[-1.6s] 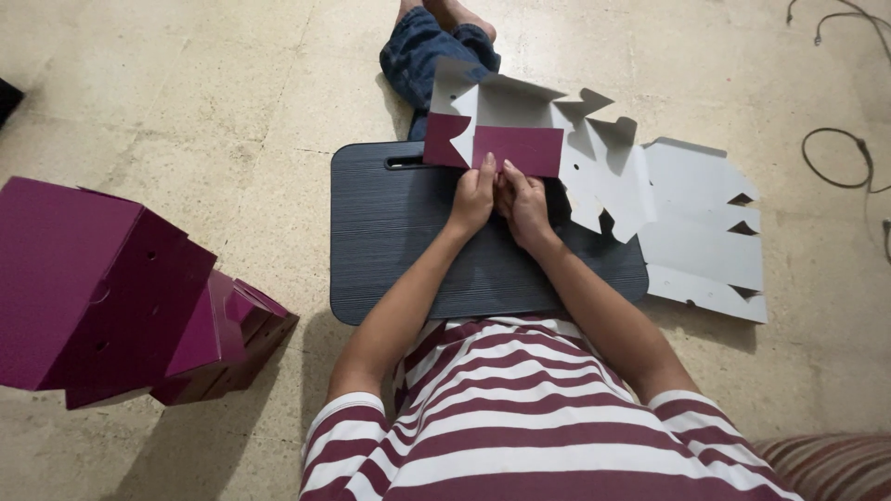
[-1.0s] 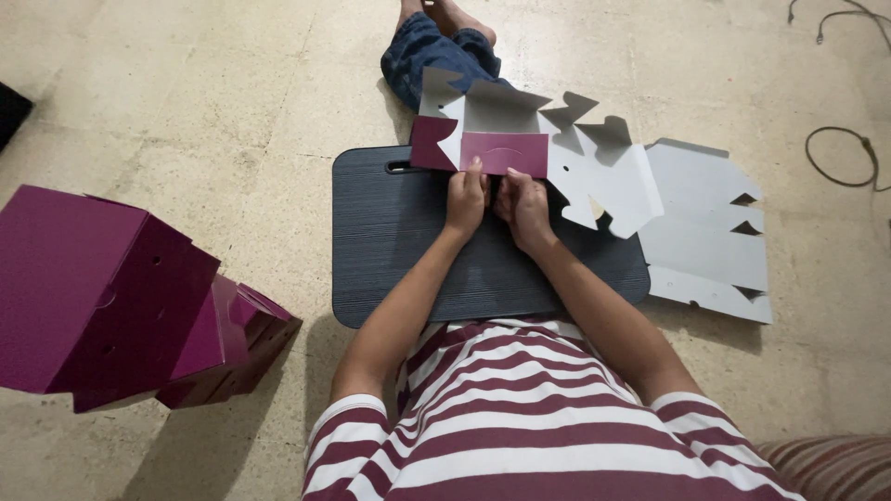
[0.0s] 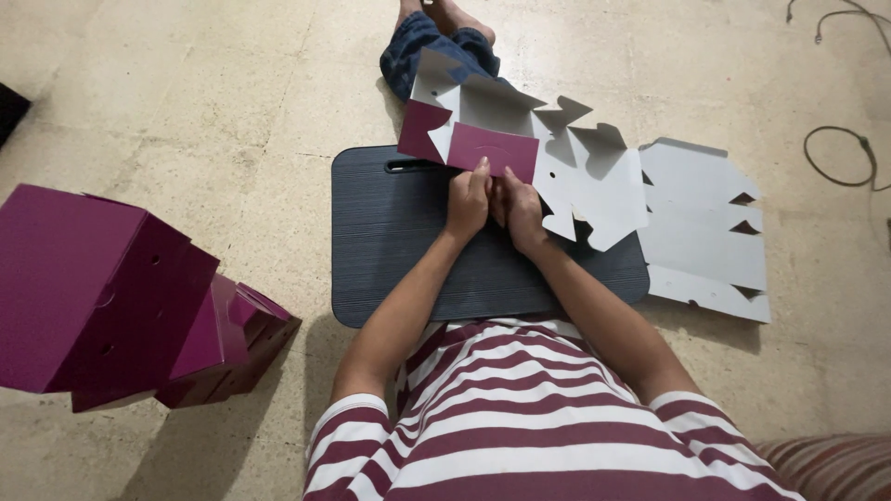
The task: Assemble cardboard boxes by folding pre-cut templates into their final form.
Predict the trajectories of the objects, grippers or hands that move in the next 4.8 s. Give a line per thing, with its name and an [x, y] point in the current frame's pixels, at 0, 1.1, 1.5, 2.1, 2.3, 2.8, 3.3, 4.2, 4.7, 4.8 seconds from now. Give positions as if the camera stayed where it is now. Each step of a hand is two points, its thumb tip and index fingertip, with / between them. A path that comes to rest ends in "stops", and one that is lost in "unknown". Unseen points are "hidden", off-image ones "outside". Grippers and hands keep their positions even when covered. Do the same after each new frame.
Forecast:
purple and white cardboard box template: [521, 147] [517, 152] [513, 143] [479, 131] [488, 132] [499, 134] [495, 140] [483, 135] [498, 141] [493, 142]
left hand: [487, 161]/[489, 201] [496, 163]/[507, 202] [484, 159]/[495, 199] [448, 147]/[461, 176] [457, 147]/[462, 180] [470, 146]/[485, 175] [508, 174]/[507, 163] [503, 169]/[504, 189] [506, 167]/[507, 203] [500, 164]/[503, 206]
right hand: [508, 167]/[496, 203] [518, 168]/[506, 195] [505, 168]/[496, 197] [506, 166]/[494, 180] [514, 160]/[496, 181] [516, 162]/[504, 180] [512, 165]/[505, 191] [526, 162]/[508, 183] [515, 166]/[511, 192] [512, 166]/[508, 194]

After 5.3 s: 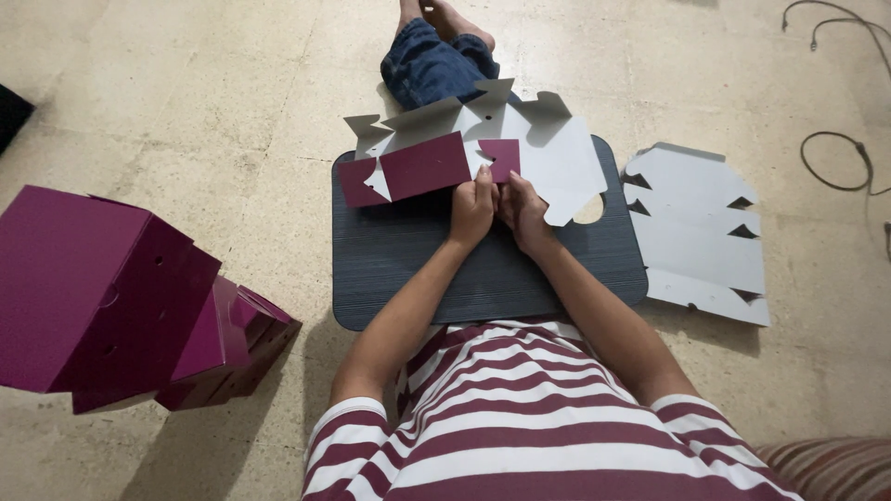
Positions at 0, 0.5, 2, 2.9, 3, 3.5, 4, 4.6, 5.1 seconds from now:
purple and white cardboard box template: [477, 150] [476, 158] [469, 146] [463, 147] [464, 145] [456, 149] [462, 146] [455, 147] [455, 145]
left hand: [486, 168]/[499, 208] [505, 172]/[510, 206] [492, 173]/[493, 201] [500, 170]/[502, 203] [500, 174]/[504, 205] [510, 170]/[509, 198] [510, 177]/[511, 191] [509, 177]/[507, 218] [503, 173]/[507, 208]
right hand: [516, 168]/[505, 198] [511, 175]/[506, 203] [512, 183]/[495, 211] [516, 182]/[500, 203] [517, 184]/[504, 204] [523, 177]/[506, 203] [526, 180]/[516, 200] [519, 183]/[513, 208] [527, 179]/[523, 201]

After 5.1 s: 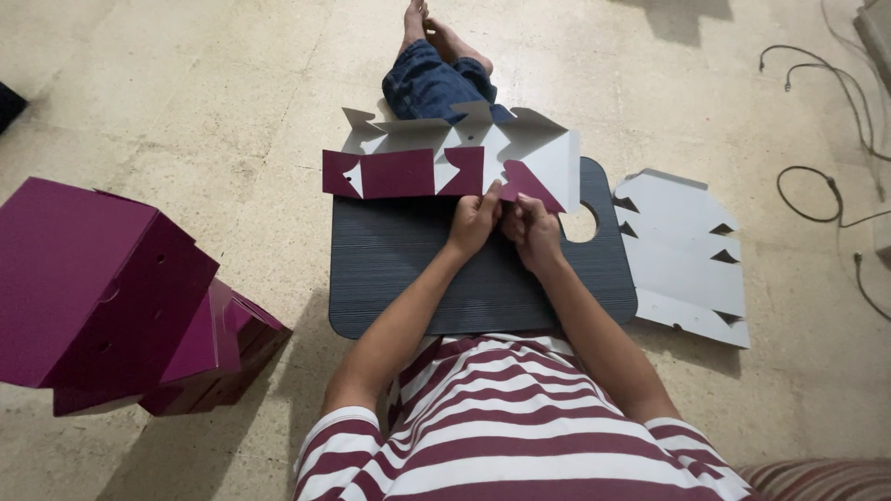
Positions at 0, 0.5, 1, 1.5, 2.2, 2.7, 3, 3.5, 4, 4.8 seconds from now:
purple and white cardboard box template: [454, 157] [443, 158] [444, 156] [442, 156] [435, 150] [438, 151] [437, 150] [430, 150] [438, 142] [440, 159]
right hand: [522, 193]/[517, 214] [522, 195]/[512, 223] [527, 192]/[522, 217] [525, 191]/[514, 215] [523, 191]/[516, 214] [528, 191]/[523, 214] [530, 192]/[522, 216] [529, 190]/[520, 217] [527, 190]/[514, 216] [556, 178]/[531, 187]

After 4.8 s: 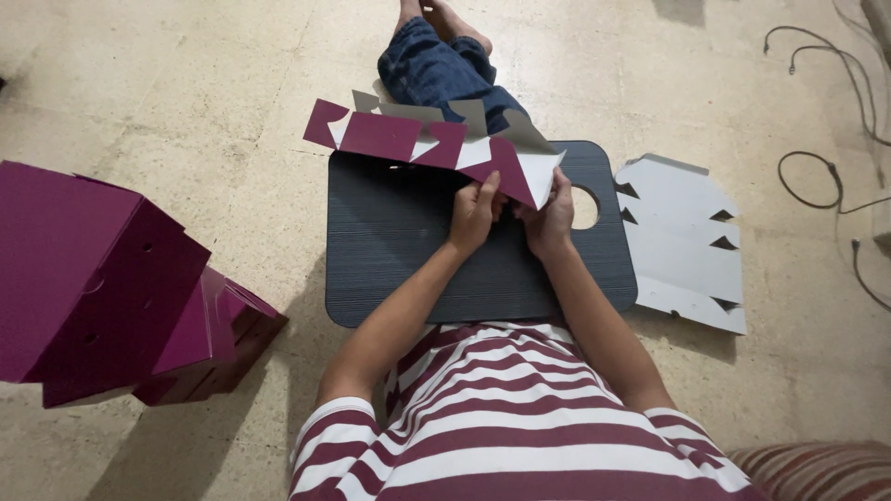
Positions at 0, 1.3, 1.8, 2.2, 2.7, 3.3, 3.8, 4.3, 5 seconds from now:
purple and white cardboard box template: [439, 143] [484, 167] [487, 161] [486, 163] [482, 165] [484, 168] [481, 170] [480, 170] [474, 174]
left hand: [496, 175]/[506, 200] [510, 231]/[490, 218] [506, 233]/[510, 249] [496, 235]/[500, 250] [480, 236]/[488, 251] [492, 237]/[494, 254] [479, 239]/[494, 270] [491, 241]/[511, 263] [501, 242]/[515, 260]
right hand: [558, 164]/[533, 173] [541, 229]/[540, 231] [541, 215]/[536, 214] [560, 208]/[546, 208] [578, 197]/[550, 205] [514, 234]/[513, 252] [527, 227]/[504, 261] [524, 231]/[523, 260] [533, 223]/[529, 252]

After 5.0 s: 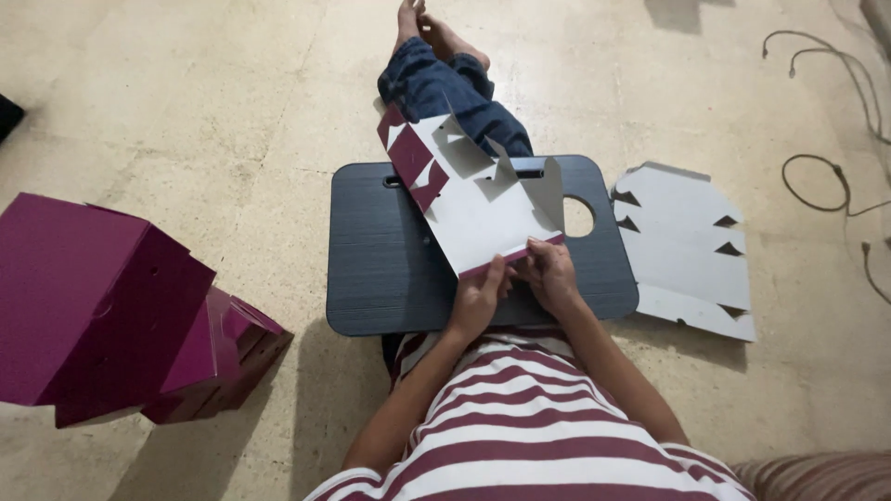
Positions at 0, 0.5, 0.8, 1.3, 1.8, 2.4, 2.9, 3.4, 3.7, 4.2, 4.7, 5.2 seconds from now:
purple and white cardboard box template: [471, 191] [464, 193] [467, 191] [466, 189] [458, 192] [446, 201] [477, 223] [490, 226] [498, 233] [521, 203] [413, 199] [462, 235]
left hand: [499, 257]/[514, 274] [487, 258]/[507, 279] [471, 252]/[490, 277] [447, 254]/[488, 279] [427, 261]/[477, 282] [499, 275]/[519, 288] [529, 313]/[530, 305] [463, 246]/[464, 236] [476, 240]/[487, 238] [453, 178]/[469, 162] [420, 219]/[400, 192] [469, 244]/[417, 209]
right hand: [530, 238]/[527, 267] [529, 239]/[528, 268] [538, 237]/[532, 262] [538, 234]/[529, 262] [531, 238]/[523, 269] [548, 224]/[538, 221] [591, 200]/[596, 175] [605, 196]/[601, 162] [646, 176]/[643, 160] [587, 330]/[579, 323] [512, 319]/[506, 300] [617, 245]/[598, 231]

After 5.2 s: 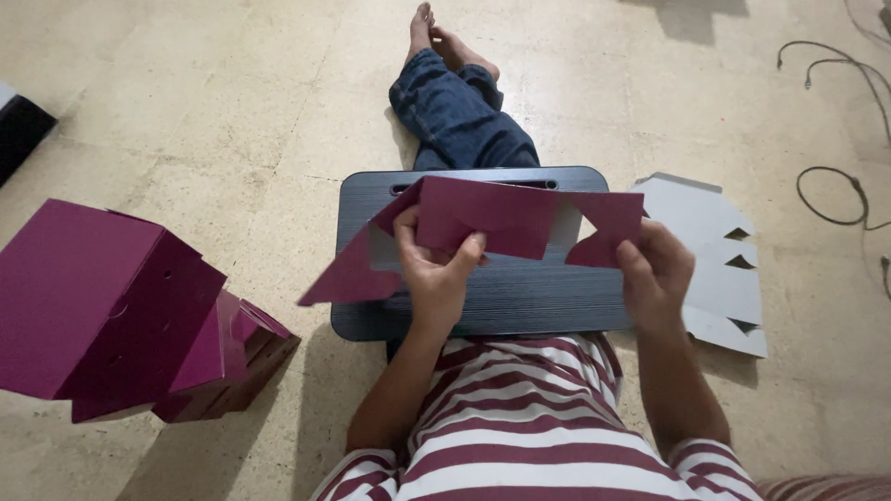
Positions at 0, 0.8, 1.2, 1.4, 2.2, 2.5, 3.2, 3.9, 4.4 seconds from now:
purple and white cardboard box template: [473, 231] [483, 244] [481, 245] [486, 244] [471, 247] [468, 243] [466, 215] [460, 223] [472, 229]
left hand: [480, 239]/[430, 205] [532, 243]/[499, 232] [523, 242]/[500, 224] [521, 241]/[509, 236] [496, 219]/[490, 223] [513, 208]/[503, 203] [500, 270]/[510, 264] [504, 244]/[513, 236] [512, 217]/[522, 207]
right hand: [628, 243]/[609, 229] [563, 252]/[557, 264] [556, 249]/[553, 266] [558, 248]/[549, 270] [617, 275]/[626, 234] [548, 292]/[572, 231] [558, 235]/[557, 231] [540, 251]/[550, 226] [571, 203]/[586, 186]

